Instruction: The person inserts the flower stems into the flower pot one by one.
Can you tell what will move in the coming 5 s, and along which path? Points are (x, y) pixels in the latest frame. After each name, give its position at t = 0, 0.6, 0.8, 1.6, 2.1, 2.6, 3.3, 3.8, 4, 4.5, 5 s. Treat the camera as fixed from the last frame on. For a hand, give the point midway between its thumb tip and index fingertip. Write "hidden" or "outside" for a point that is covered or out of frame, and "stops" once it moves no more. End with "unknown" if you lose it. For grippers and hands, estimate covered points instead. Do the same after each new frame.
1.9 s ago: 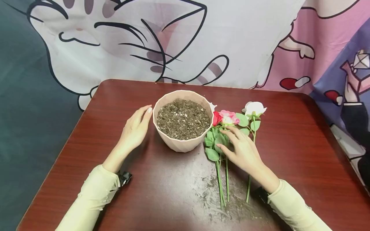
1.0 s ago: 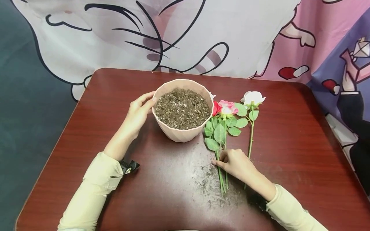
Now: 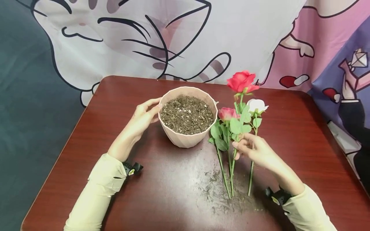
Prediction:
red rose: (239, 119) (261, 53) (238, 46) (210, 60) (202, 63) (203, 65) (203, 64) stops
right hand: (235, 146) (236, 89) (217, 77) (197, 85) (193, 93) (191, 94) (199, 87) (221, 94) (232, 99) (241, 129) (232, 164)

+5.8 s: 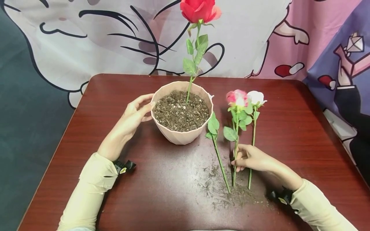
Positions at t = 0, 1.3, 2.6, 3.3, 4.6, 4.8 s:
pink rose: (237, 129) (265, 52) (212, 64) (212, 66) (232, 78) (232, 78)
right hand: (235, 162) (239, 97) (194, 102) (194, 110) (213, 97) (222, 100)

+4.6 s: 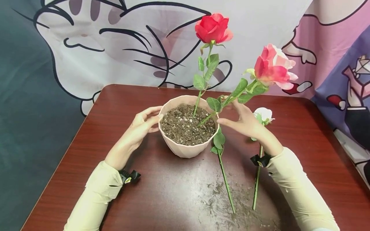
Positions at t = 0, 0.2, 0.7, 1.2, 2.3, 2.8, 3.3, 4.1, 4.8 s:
white rose: (219, 152) (219, 152) (219, 152) (219, 152) (220, 150) (238, 136) (279, 121) (290, 85) (174, 72)
right hand: (220, 110) (228, 113) (240, 125) (234, 146) (223, 171) (238, 164) (255, 154) (229, 117) (177, 107)

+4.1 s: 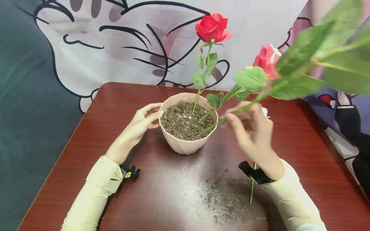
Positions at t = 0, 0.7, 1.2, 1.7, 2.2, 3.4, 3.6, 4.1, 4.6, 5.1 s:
white rose: (286, 80) (175, 69) (159, 68) (147, 72) (145, 69) (133, 77) stops
white rose: (253, 186) (253, 186) (253, 186) (253, 186) (253, 186) (253, 186) (253, 186) (253, 186) (260, 139) (268, 137)
right hand: (229, 112) (178, 104) (175, 107) (171, 109) (172, 108) (189, 113) (210, 123) (253, 142) (253, 160) (256, 157)

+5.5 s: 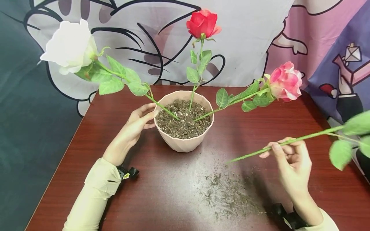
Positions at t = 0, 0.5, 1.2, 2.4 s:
white rose: (335, 130) (320, 107) (249, 89) (254, 106)
right hand: (277, 144) (253, 114) (204, 107) (205, 113)

